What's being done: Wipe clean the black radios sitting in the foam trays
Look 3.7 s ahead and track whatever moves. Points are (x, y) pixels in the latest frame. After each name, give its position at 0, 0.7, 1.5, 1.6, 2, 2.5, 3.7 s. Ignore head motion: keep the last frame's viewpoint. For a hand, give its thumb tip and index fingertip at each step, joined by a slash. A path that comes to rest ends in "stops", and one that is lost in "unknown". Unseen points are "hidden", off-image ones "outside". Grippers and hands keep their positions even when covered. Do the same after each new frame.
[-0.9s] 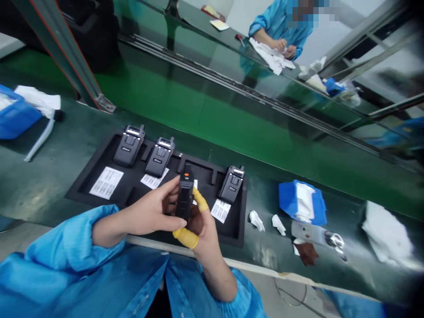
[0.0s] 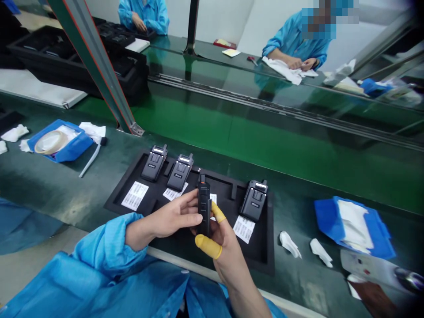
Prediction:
black radio with orange button: (204, 207) (206, 213) (209, 218) (210, 220) (214, 234) (210, 209) (212, 221)
left hand: (203, 219)/(211, 193) (208, 244)/(219, 204) (209, 252)/(223, 204) (210, 253)/(223, 206) (210, 264)/(226, 217) (209, 224)/(220, 202) (212, 259)/(224, 215)
right hand: (193, 239)/(206, 202) (194, 248)/(209, 205) (194, 257)/(211, 209) (195, 258)/(211, 209) (198, 267)/(213, 219) (201, 243)/(211, 203) (199, 260)/(216, 209)

